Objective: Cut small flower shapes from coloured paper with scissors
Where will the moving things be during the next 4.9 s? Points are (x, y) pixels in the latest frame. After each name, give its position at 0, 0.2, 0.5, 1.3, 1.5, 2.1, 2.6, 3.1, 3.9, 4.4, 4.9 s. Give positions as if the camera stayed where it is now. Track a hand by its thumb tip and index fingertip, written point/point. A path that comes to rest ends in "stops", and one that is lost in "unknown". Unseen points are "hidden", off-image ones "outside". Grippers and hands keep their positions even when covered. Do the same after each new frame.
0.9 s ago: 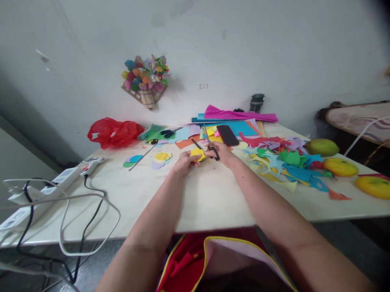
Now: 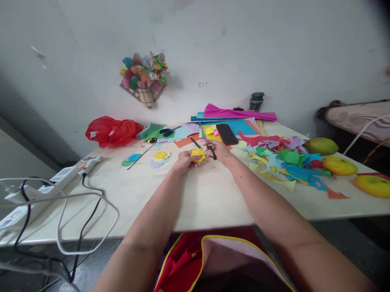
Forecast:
yellow paper flower: (197, 154) (198, 153) (201, 151) (199, 149) (200, 149) (200, 151) (189, 146) (162, 154) stops
left hand: (203, 157)/(201, 156) (204, 156)/(202, 157) (199, 153)/(196, 155) (199, 150)/(195, 143) (200, 151)/(197, 145) (197, 149)/(197, 150) (187, 144)/(185, 146) (158, 151)/(157, 152) (193, 152)/(188, 152) (198, 157)/(192, 152) (192, 154)/(191, 149)

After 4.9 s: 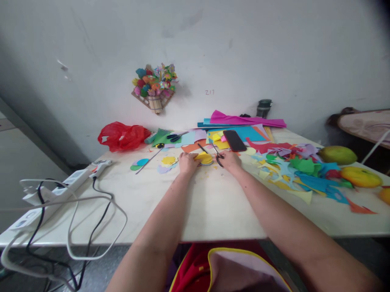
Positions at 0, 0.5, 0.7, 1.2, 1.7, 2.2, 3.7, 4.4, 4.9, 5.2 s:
black-handled scissors: (218, 156) (215, 157) (215, 158) (213, 162) (215, 164) stops
left hand: (200, 160)/(199, 154) (201, 159)/(199, 147) (202, 159)/(201, 149) (201, 155)/(197, 145) (207, 159)/(204, 150) (209, 159)/(207, 153) (201, 149)/(196, 151) (206, 151)/(203, 154) stops
right hand: (215, 159)/(217, 156) (213, 161)/(215, 156) (213, 162)/(216, 157) (213, 166)/(215, 160) (210, 157)/(209, 148) (210, 153)/(214, 158) unknown

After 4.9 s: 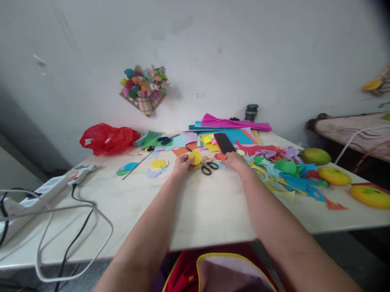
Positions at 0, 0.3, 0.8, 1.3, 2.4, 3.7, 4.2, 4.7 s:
light blue paper piece: (221, 165) (221, 163) (208, 154) (201, 162) stops
left hand: (197, 156)/(195, 158) (197, 156)/(196, 159) (198, 158)/(198, 158) (201, 162)/(198, 161) (199, 158)/(194, 162) (197, 154)/(196, 161) (198, 159)/(198, 161) (202, 165)/(199, 163)
right hand: (221, 162)/(225, 160) (223, 161)/(224, 161) (209, 151)/(213, 153) unknown

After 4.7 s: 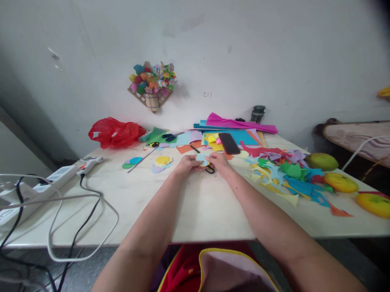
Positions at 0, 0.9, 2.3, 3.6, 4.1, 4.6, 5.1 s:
light blue paper piece: (203, 159) (203, 158) (203, 157) (203, 157) (203, 157) (200, 154) (192, 151)
left hand: (206, 163)/(203, 161) (206, 162)/(201, 160) (203, 159)/(204, 158) (205, 160)/(204, 161) (206, 159)/(203, 160) (203, 154)/(200, 155) (195, 151)/(193, 152)
right hand: (203, 156)/(209, 161) (209, 147)/(208, 158) (202, 155)/(210, 160) (201, 154)/(210, 160) (202, 154)/(210, 160) (205, 153)/(206, 157) (212, 167)/(211, 160)

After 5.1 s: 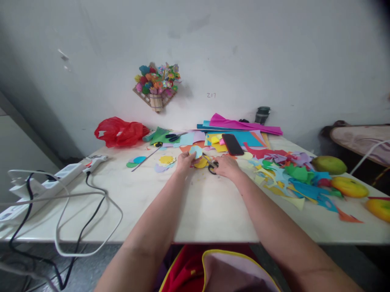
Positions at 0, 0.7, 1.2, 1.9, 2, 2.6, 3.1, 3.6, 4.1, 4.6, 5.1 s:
black-handled scissors: (211, 165) (213, 162) (218, 160) (215, 164) (215, 164) (214, 163) stops
right hand: (215, 168)/(214, 161) (218, 167)/(215, 161) (212, 162)/(214, 159) (207, 164)/(212, 166) (206, 164)/(212, 166) stops

